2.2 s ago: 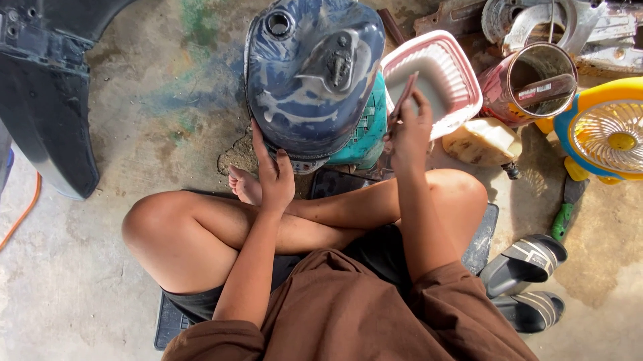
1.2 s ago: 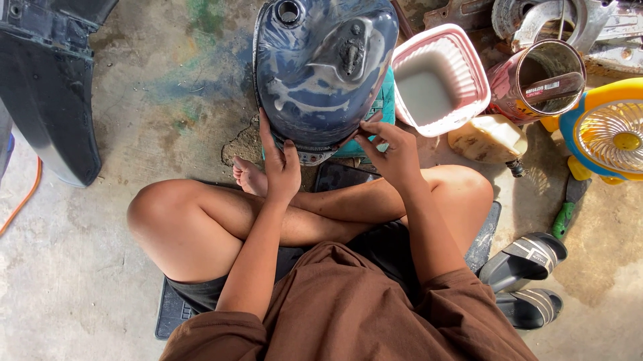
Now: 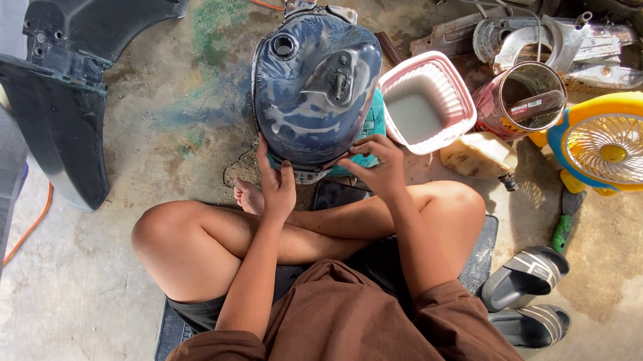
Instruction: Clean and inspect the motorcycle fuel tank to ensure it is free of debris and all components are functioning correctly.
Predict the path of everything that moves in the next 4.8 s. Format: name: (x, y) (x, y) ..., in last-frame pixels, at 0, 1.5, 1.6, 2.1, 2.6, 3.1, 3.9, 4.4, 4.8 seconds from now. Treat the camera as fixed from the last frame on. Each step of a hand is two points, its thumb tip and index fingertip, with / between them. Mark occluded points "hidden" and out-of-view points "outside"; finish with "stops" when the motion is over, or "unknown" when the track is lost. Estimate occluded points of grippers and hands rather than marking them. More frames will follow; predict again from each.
reddish-brown sandpaper piece: (336, 162) (331, 166) (330, 166) (325, 167) (332, 163) (336, 161) (327, 165) (320, 167) (330, 165)
right hand: (342, 157)/(352, 151) (343, 160)/(346, 157) (343, 161)/(346, 159) (342, 162)/(344, 160) (342, 163)/(345, 159) (347, 159)/(350, 158) (342, 163)/(346, 164) (338, 164)/(341, 167) (343, 164)/(347, 167)

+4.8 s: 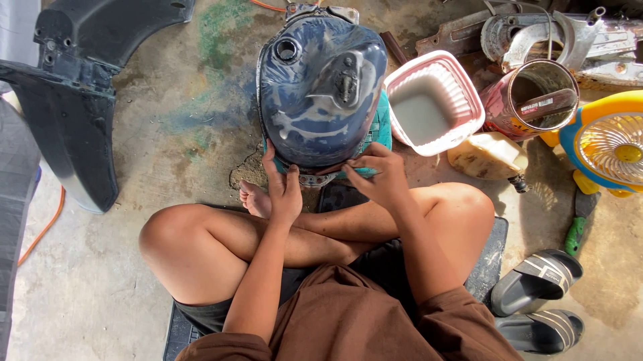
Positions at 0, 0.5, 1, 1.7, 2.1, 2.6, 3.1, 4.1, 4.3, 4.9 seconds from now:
reddish-brown sandpaper piece: (335, 167) (324, 170) (338, 165) (325, 170) (327, 169) (330, 168) (339, 167) (333, 171) (338, 172) (331, 182)
left hand: (291, 166)/(270, 143) (288, 166)/(268, 143) (289, 165)/(267, 142) (286, 165)/(265, 143) (285, 169)/(266, 146) (288, 165)/(267, 140) (289, 169)/(269, 147) (286, 168)/(266, 146) (291, 169)/(266, 143) (275, 177)/(261, 163)
right hand: (348, 167)/(351, 169) (341, 168)/(346, 170) (348, 165)/(353, 168) (343, 167)/(347, 171) (345, 166)/(348, 170) (343, 168)/(348, 170) (349, 166)/(355, 168) (345, 169)/(346, 167) (349, 171)/(346, 168) (343, 178)/(332, 183)

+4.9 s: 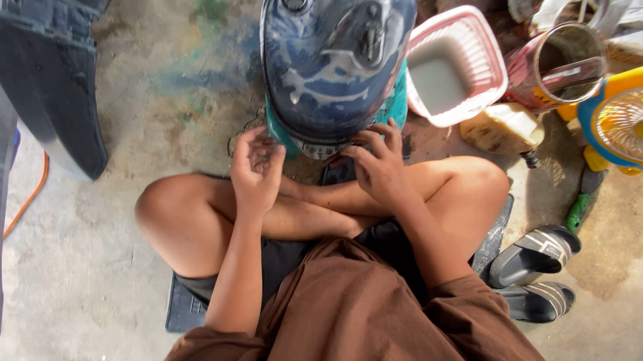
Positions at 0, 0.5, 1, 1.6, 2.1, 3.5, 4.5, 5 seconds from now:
dark blue motorcycle fuel tank: (335, 58) (331, 55) (332, 58) (333, 53) (313, 53) stops
reddish-brown sandpaper piece: (344, 153) (367, 145) (382, 150) (381, 136) (399, 134) (392, 152) (379, 172) (380, 174)
left hand: (283, 148)/(267, 131) (314, 147)/(309, 156) (325, 146)/(320, 157) (337, 148)/(331, 156) (346, 145)/(341, 153) (360, 161)/(362, 155) (376, 173)/(366, 166) (375, 177)/(362, 166)
right hand: (356, 150)/(345, 155) (372, 150)/(360, 152) (381, 144)/(384, 140) (379, 124)/(381, 119) (402, 126)/(407, 114) (386, 143)/(390, 135) (367, 169)/(379, 156) (365, 167)/(370, 161)

